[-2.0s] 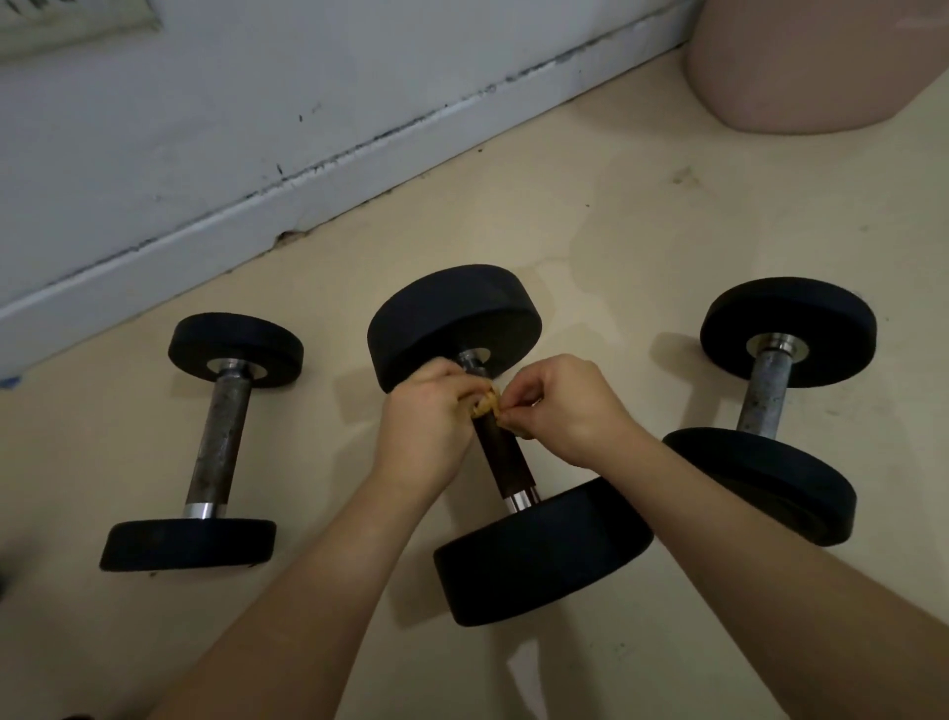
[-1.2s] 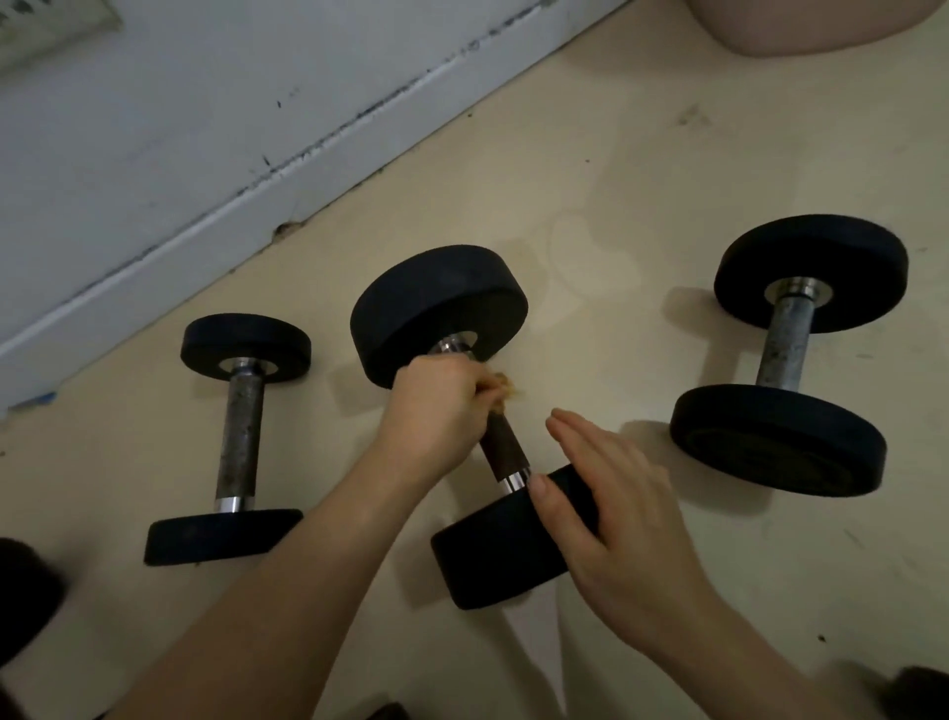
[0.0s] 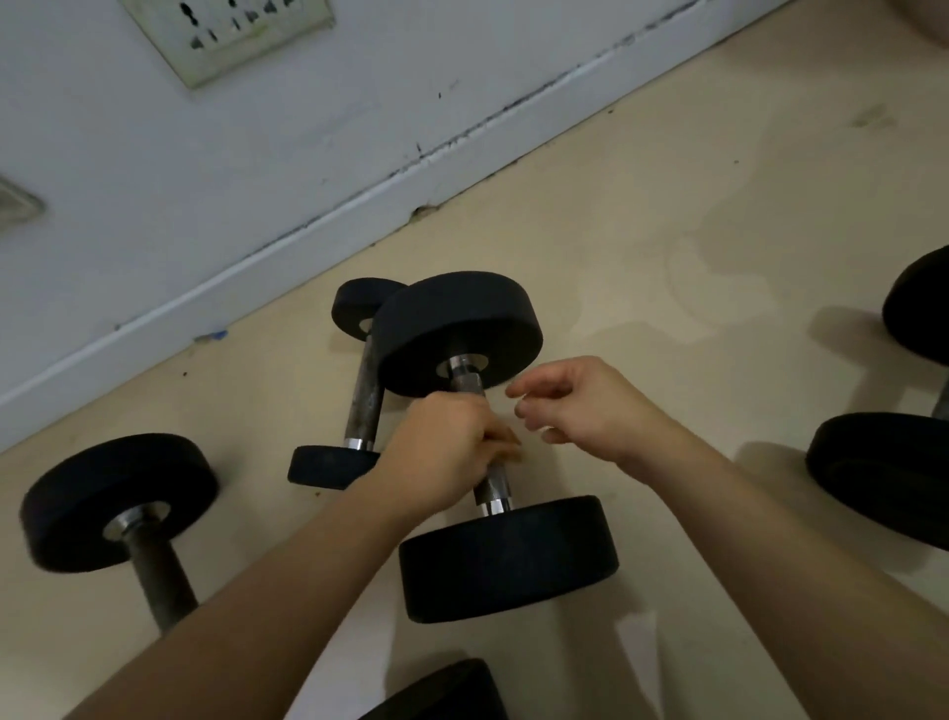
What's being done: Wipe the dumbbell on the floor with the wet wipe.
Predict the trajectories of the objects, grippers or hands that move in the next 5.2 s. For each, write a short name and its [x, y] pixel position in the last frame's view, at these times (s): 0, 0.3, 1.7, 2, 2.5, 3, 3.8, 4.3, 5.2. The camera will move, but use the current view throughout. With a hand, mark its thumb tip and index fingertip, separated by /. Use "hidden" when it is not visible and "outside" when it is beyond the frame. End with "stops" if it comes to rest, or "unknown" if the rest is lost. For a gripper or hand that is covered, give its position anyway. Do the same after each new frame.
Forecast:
stained yellowish wet wipe: [500, 411] [471, 397] [376, 438] [377, 432] [378, 420] [395, 485] [399, 417] [463, 421] [585, 455]
large black dumbbell with dark handle: [482, 438] [462, 446] [360, 476] [352, 475] [362, 468] [385, 462] [417, 454] [479, 442] [598, 398]
left hand: [518, 433]/[521, 431] [468, 383]/[465, 388] [374, 447]/[382, 443] [351, 505]/[375, 457] [411, 580]/[400, 537] [455, 628]/[416, 509] [473, 622]/[420, 509] [526, 621]/[497, 512] [690, 619]/[709, 495]
right hand: [522, 404]/[507, 389] [478, 398]/[472, 387] [368, 465]/[368, 464] [346, 475]/[367, 484] [376, 419]/[372, 410] [408, 482]/[392, 481] [407, 420]/[394, 417] [495, 413]/[471, 420] [603, 426]/[587, 438]

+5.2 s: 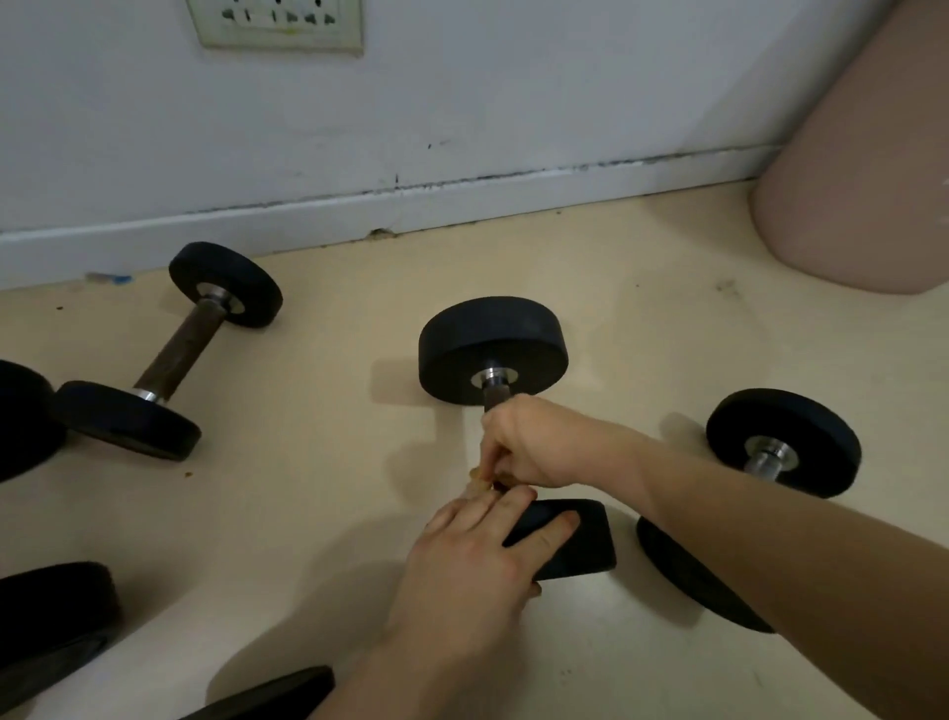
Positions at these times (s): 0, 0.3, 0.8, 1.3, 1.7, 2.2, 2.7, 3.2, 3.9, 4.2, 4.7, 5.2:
stained yellowish wet wipe: [477, 482] [560, 396] [614, 489] [639, 550] [451, 563] [423, 536] [584, 592] [564, 588] [561, 583] [584, 545] [589, 552] [586, 522]
large black dumbbell with dark handle: [501, 435] [463, 439] [417, 448] [296, 468] stops
small black dumbbell with silver handle: [756, 482] [756, 482] [756, 482] [756, 482] [736, 470] [609, 564] [589, 565] stops
left hand: [530, 635]/[568, 530] [451, 610]/[464, 522] [484, 597]/[471, 497] [626, 556]/[652, 541] [415, 590]/[431, 588] [417, 530]/[425, 520] [557, 579]/[574, 545] [577, 602]/[536, 590] [561, 576]/[553, 568] [580, 530]/[577, 531] [579, 538]/[588, 531] [557, 655]/[521, 548]
right hand: [498, 460]/[482, 468] [562, 416]/[538, 377] [599, 489]/[598, 499] [675, 551]/[680, 512] [681, 521]/[705, 504] [509, 638]/[519, 622] [606, 608]/[598, 591] [581, 592]/[592, 598] [561, 592]/[566, 590] [568, 571]/[572, 568] [573, 554]/[579, 529] [591, 534]/[586, 519]

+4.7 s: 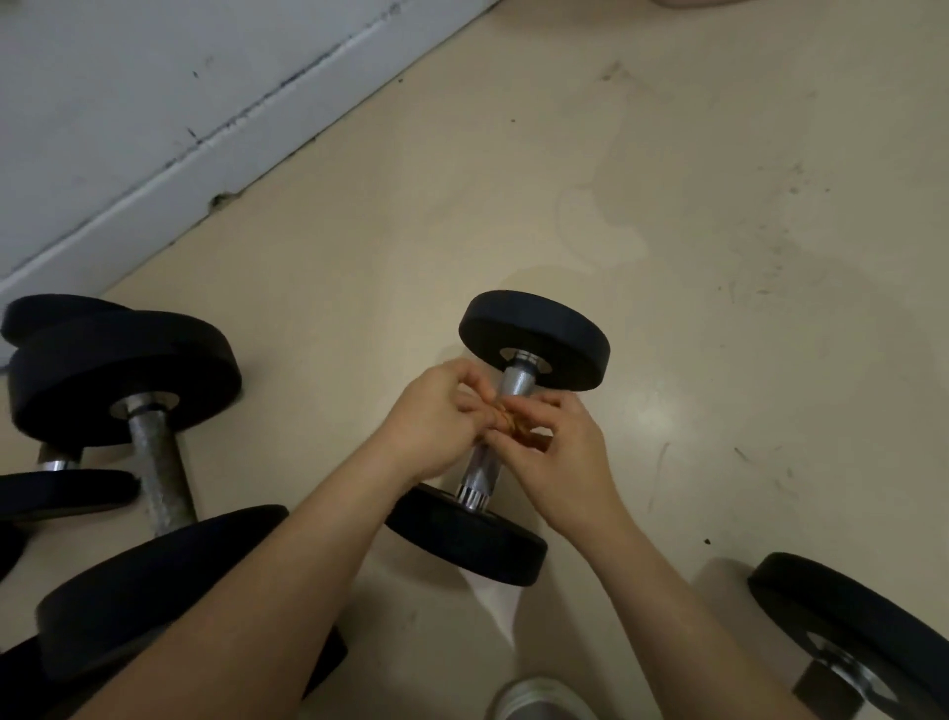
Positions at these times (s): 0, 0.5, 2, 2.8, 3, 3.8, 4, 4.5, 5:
stained yellowish wet wipe: [504, 420] [500, 393] [655, 532] [701, 508] [682, 500] [513, 509] [542, 514] [575, 490] [541, 442]
small black dumbbell with silver handle: [497, 432] [491, 431] [681, 514] [728, 538] [707, 528] [554, 464] [570, 466] [591, 477] [526, 457]
left hand: [492, 411]/[495, 401] [484, 526]/[429, 447] [664, 664]/[705, 586] [712, 716]/[762, 650] [661, 666]/[705, 618] [472, 540]/[492, 512] [459, 539]/[488, 513] [564, 622]/[578, 540] [500, 576]/[509, 496]
right hand: [489, 429]/[488, 403] [509, 401]/[500, 390] [658, 530]/[641, 524] [711, 511]/[693, 493] [691, 503]/[670, 493] [530, 514]/[505, 521] [560, 527]/[537, 532] [577, 477]/[564, 474] [549, 464]/[536, 448]

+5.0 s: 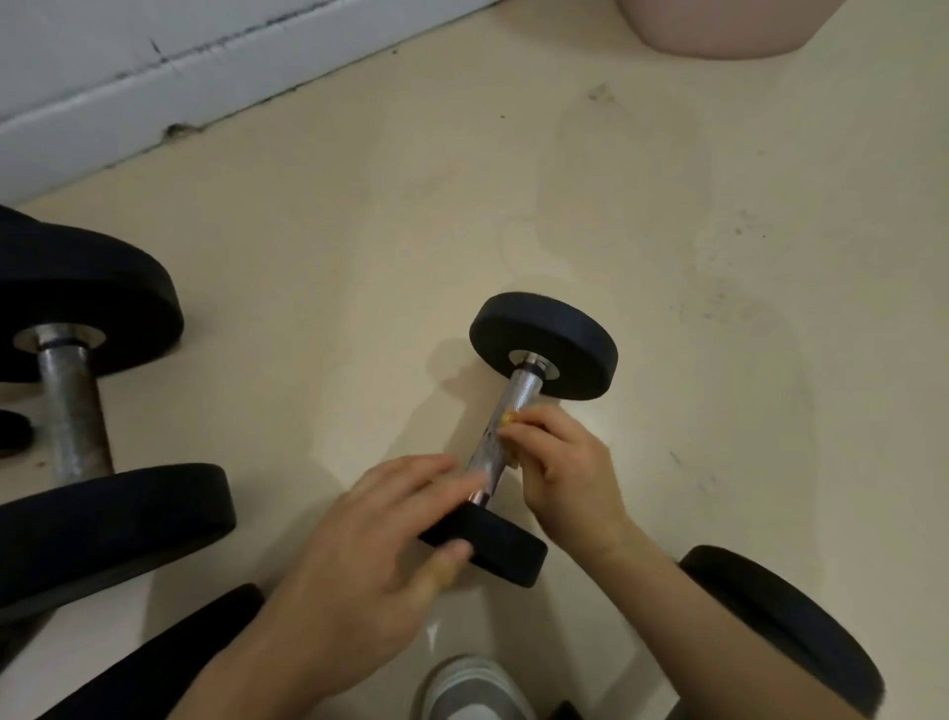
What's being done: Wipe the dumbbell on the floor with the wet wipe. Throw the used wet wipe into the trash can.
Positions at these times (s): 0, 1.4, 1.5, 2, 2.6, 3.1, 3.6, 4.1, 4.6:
stained yellowish wet wipe: [507, 425] [306, 370] [300, 386] [326, 289] [232, 341] [196, 297] hidden hidden hidden
small black dumbbell with silver handle: [504, 430] [345, 348] [341, 347] [309, 337] [266, 309] [237, 297] [251, 273] stops
left hand: [467, 545]/[482, 468] [296, 405]/[264, 336] [285, 401]/[266, 332] [217, 372]/[227, 319] [209, 364]/[159, 299] [113, 329]/[95, 287] unknown
right hand: [512, 447]/[502, 430] [326, 382]/[305, 375] [321, 379]/[300, 373] [336, 304]/[322, 296] [253, 355]/[234, 348] [211, 306]/[193, 281] unknown

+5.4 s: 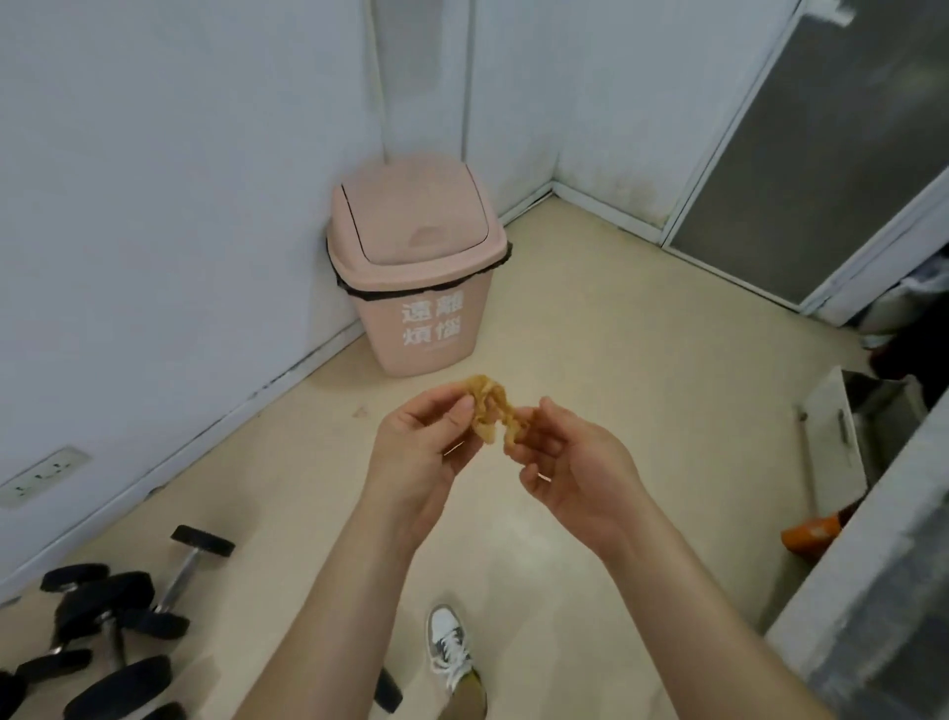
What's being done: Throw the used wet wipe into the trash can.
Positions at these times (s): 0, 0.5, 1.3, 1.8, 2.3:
stained yellowish wet wipe: [494, 408] [500, 204] [435, 207] hidden hidden
pink trash can swing lid: [417, 212] [417, 212] [416, 199] [408, 178] [421, 204]
left hand: [473, 401]/[483, 383] [492, 207]/[494, 191] [395, 238]/[398, 219] [390, 230]/[382, 203] [387, 217]/[383, 202]
right hand: [533, 403]/[512, 415] [505, 203]/[506, 191] [439, 209]/[438, 203] [442, 206]/[433, 183] [433, 186]/[425, 186]

